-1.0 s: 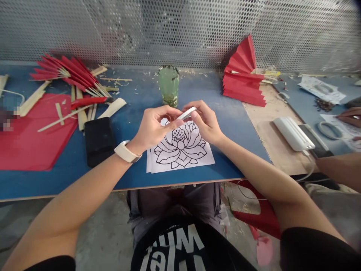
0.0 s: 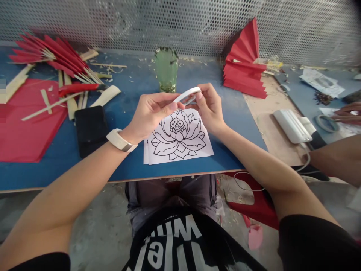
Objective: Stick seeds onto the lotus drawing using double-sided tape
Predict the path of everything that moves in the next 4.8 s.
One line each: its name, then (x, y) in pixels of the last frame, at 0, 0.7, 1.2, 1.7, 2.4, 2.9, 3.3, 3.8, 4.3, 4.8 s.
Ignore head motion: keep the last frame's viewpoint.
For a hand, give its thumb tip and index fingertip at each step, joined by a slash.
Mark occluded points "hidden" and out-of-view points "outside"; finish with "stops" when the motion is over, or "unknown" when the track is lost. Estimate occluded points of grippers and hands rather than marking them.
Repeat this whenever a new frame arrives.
white double-sided tape roll: (187, 96) (187, 99) (180, 100) (175, 107) (174, 110) (174, 110) (175, 110) (174, 108) (173, 113) (181, 122)
left hand: (183, 106)/(185, 99) (187, 112)/(187, 103) (188, 115)/(187, 105) (181, 119)/(185, 108) (181, 123)/(185, 111) (178, 121)/(187, 112) (179, 122)/(186, 113) (180, 120)/(183, 109) (177, 109)/(180, 101) (192, 109)/(177, 121)
right hand: (196, 93)/(190, 95) (188, 99)/(184, 88) (184, 111)/(180, 104) (184, 111)/(180, 115) (185, 114)/(182, 115) (183, 116)/(180, 117) (185, 116)/(182, 115) (185, 109)/(179, 113) (182, 110)/(179, 111) (189, 105)/(181, 108)

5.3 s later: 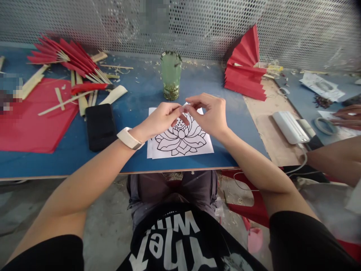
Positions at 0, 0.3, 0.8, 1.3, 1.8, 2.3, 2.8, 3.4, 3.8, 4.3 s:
white double-sided tape roll: (182, 113) (177, 101) (178, 108) (177, 107) (180, 113) (179, 120) (175, 101) (139, 99) (142, 100) (142, 100)
small piece of white tape: hidden hidden hidden hidden hidden hidden (189, 106) (189, 105) (177, 107) (171, 113)
left hand: (185, 109)/(185, 120) (183, 106)/(178, 117) (179, 111)/(184, 123) (181, 109)/(183, 123) (180, 110)/(183, 122) (182, 113)/(183, 122) (176, 103)/(171, 115) (160, 106)/(164, 102) (168, 118)/(167, 109) (167, 120)/(166, 111)
right hand: (188, 106)/(182, 104) (188, 107)/(184, 109) (185, 111)/(182, 113) (186, 109)/(182, 113) (187, 109)/(181, 114) (186, 113)/(183, 116) (191, 108)/(192, 108) (185, 110)/(186, 103) (174, 106)/(178, 104) (173, 113)/(171, 114)

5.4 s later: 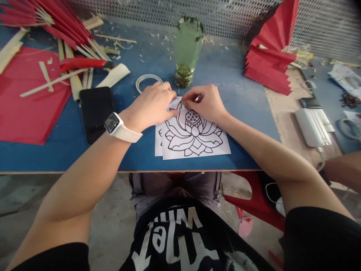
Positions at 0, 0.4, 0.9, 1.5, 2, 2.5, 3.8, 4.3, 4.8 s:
lotus drawing paper: (195, 128) (195, 128) (195, 128) (197, 128) (195, 134) (213, 148) (207, 143) stops
small piece of white tape: (182, 103) (182, 102) (181, 102) (188, 97) (190, 100) (207, 110) (190, 116) (191, 120) (191, 119)
left hand: (175, 110)/(175, 101) (175, 110)/(174, 100) (176, 110)/(173, 100) (176, 104)/(169, 97) (177, 112)/(168, 105) (193, 136)/(190, 112) (202, 153)/(201, 162) (198, 149)/(206, 148) (198, 150)/(206, 148)
right hand: (185, 102)/(181, 104) (182, 101)/(182, 102) (183, 103)/(182, 104) (189, 94)/(188, 93) (192, 96)/(191, 98) (209, 105)/(208, 106) (190, 114)/(189, 116) stops

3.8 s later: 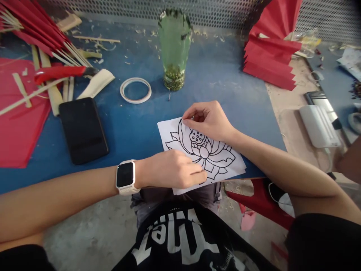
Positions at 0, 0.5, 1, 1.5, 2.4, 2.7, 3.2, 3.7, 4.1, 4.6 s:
left hand: (198, 165)/(198, 172) (194, 157)/(203, 156) (194, 159)/(203, 155) (197, 161)/(204, 156) (201, 164)/(203, 156) (201, 163)/(203, 155) (200, 165)/(203, 156) (183, 132)/(180, 137) (180, 132)/(182, 125) (180, 133)/(182, 120)
right hand: (183, 121)/(182, 123) (183, 122)/(182, 124) (183, 121)/(182, 122) (184, 122)/(182, 123) (184, 120)/(181, 123) (185, 121)/(178, 111) (188, 122)/(174, 108) (187, 123)/(181, 113) (187, 124)/(183, 106) (166, 70)/(162, 35)

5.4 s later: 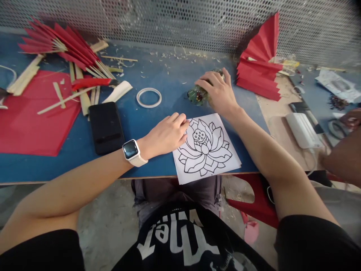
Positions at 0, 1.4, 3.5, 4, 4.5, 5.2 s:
green translucent cup: (205, 89) (210, 84) hidden hidden hidden (222, 63)
left hand: (185, 133)/(187, 123) (184, 133)/(187, 121) (184, 133)/(187, 122) (184, 133)/(187, 122) (184, 133)/(187, 123) (180, 122)/(185, 123)

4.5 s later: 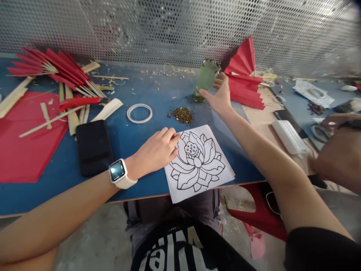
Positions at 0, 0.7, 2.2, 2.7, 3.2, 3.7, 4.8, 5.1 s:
left hand: (177, 146)/(179, 136) (172, 135)/(178, 136) (170, 135)/(176, 135) (170, 135)/(175, 136) (169, 136)/(172, 135) (168, 139)/(169, 135) (167, 139)/(169, 138) (167, 139)/(170, 139)

